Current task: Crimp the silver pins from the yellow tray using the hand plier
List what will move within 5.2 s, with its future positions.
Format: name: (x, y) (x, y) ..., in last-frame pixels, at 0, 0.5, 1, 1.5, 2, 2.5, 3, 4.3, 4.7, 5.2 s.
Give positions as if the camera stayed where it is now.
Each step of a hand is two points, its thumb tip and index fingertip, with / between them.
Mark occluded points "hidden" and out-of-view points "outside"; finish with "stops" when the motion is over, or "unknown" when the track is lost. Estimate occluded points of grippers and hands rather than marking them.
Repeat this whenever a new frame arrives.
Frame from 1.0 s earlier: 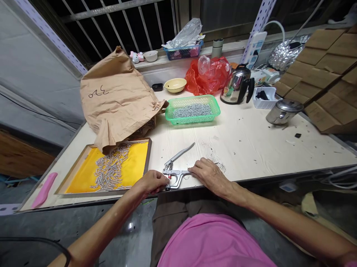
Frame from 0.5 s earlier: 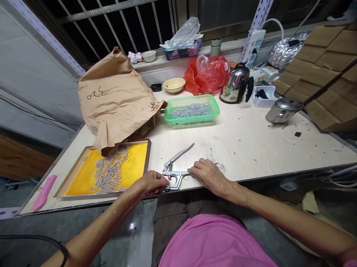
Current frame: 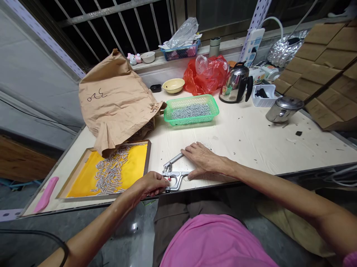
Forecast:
silver hand plier: (176, 172) (181, 169) (188, 167) (179, 164) (171, 175) (169, 182) (169, 178) (176, 174) stops
left hand: (175, 183)/(164, 188) (180, 176)/(179, 167) (189, 173)/(190, 166) (189, 172)/(191, 163) (206, 190)/(204, 174) (201, 194)/(199, 177) (123, 165)/(126, 168) (175, 180)/(168, 186) (174, 181)/(165, 188) (173, 183)/(163, 187)
right hand: (188, 180)/(182, 154) (188, 177)/(188, 165) (194, 172)/(195, 167) (193, 171)/(195, 163) (181, 157)/(181, 157) (145, 170)/(146, 173) (174, 145)/(171, 142) (194, 178)/(191, 179) (196, 177)/(193, 178) (198, 176)/(195, 180)

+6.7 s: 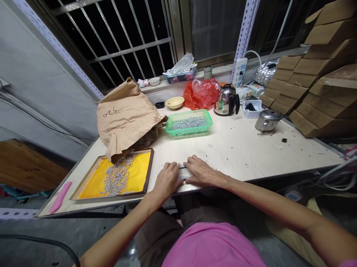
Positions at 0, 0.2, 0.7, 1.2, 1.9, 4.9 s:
silver hand plier: (182, 173) (187, 172) (188, 174) (172, 176) (170, 186) (179, 179)
left hand: (180, 179)/(182, 169) (185, 180)/(187, 165) (188, 179)/(187, 173) (189, 188)/(193, 185) (191, 194)/(191, 185) (189, 154)/(182, 153)
right hand: (186, 182)/(186, 169) (191, 183)/(189, 167) (192, 177)/(194, 177) (193, 180)/(191, 174) (165, 186)/(166, 188) (236, 150)/(234, 153)

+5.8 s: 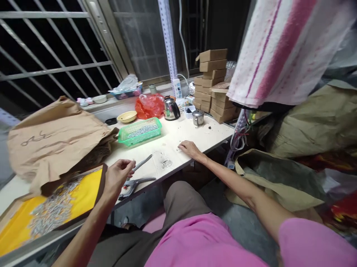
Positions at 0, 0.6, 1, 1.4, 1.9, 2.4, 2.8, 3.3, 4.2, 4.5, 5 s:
silver pin: (134, 161) (103, 188) (88, 196) (87, 196) (85, 194) (90, 192) (91, 191) (92, 192) (95, 191) (97, 187) (113, 192)
left hand: (135, 162)/(132, 165) (105, 189)/(106, 191) (94, 197)/(94, 200) (95, 197)/(95, 200) (92, 196)/(94, 199) (95, 194)/(98, 196) (96, 194)/(98, 196) (96, 194)/(98, 196) (96, 192)/(98, 194) (99, 187)/(100, 193) (114, 189)/(113, 198)
right hand: (178, 147)/(178, 149) (181, 153)/(182, 152) (185, 154)/(187, 152) stops

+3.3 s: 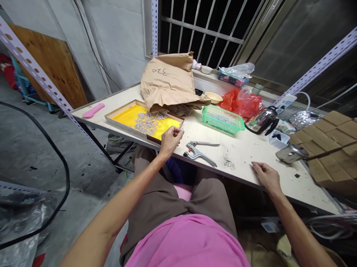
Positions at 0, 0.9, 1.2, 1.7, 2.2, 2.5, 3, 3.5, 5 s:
silver hand plier: (197, 153) (197, 153) (197, 153) (197, 145) (205, 132) (205, 132) (206, 136) (202, 140) (199, 144)
silver pin: (182, 128) (183, 129) (189, 128) (191, 140) (200, 138) (199, 137) (195, 142) (194, 144) (195, 148)
left hand: (184, 132)/(182, 133) (185, 130)/(182, 133) (191, 130)/(187, 134) (194, 140)/(188, 144) (203, 139)/(196, 143) (204, 140)/(198, 142) (199, 140)/(192, 145) (199, 143)/(191, 148) (202, 148)/(190, 151)
right hand: (254, 164)/(253, 164) (252, 163)/(248, 163) (249, 159)/(244, 158) (210, 150)/(206, 152) (204, 138)/(200, 139) (203, 136)/(201, 141) (214, 138)/(209, 135) (214, 149)/(209, 146) (206, 152)/(204, 137)

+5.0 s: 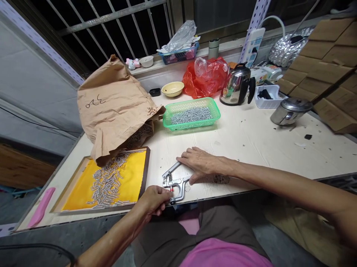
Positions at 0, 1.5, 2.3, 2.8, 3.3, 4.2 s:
silver hand plier: (178, 179) (186, 171) (172, 195) (170, 190) (170, 190) (176, 184)
left hand: (179, 191)/(169, 201) (190, 180)/(190, 171) (197, 198)/(203, 190) (119, 179)/(125, 179) (118, 181)/(121, 186) (169, 190)/(165, 201)
right hand: (189, 184)/(180, 163) (195, 178)/(194, 167) (168, 189)/(171, 192) (161, 134)/(157, 135) (184, 175)/(182, 174) (195, 185)/(194, 189)

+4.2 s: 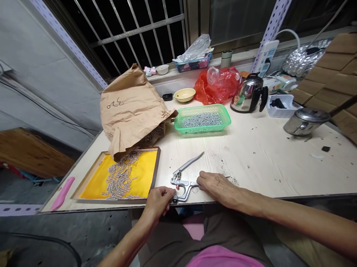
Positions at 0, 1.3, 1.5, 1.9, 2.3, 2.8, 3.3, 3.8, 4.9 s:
silver hand plier: (185, 182) (186, 182) (186, 183) (193, 178) (199, 177) (196, 176) (181, 183) stops
left hand: (178, 188)/(173, 198) (182, 191)/(174, 199) (180, 191)/(174, 199) (191, 189)/(192, 176) (197, 187)/(198, 171) (196, 184)/(197, 176) (206, 198)/(212, 191) (177, 188)/(173, 192) (134, 155)/(136, 158)
right hand: (203, 186)/(202, 190) (197, 192)/(191, 165) (197, 191)/(193, 171) (198, 189)/(192, 169) (204, 187)/(204, 175) (202, 184)/(203, 175) (201, 160)/(202, 160) (203, 157)/(203, 161) (202, 160)/(201, 165)

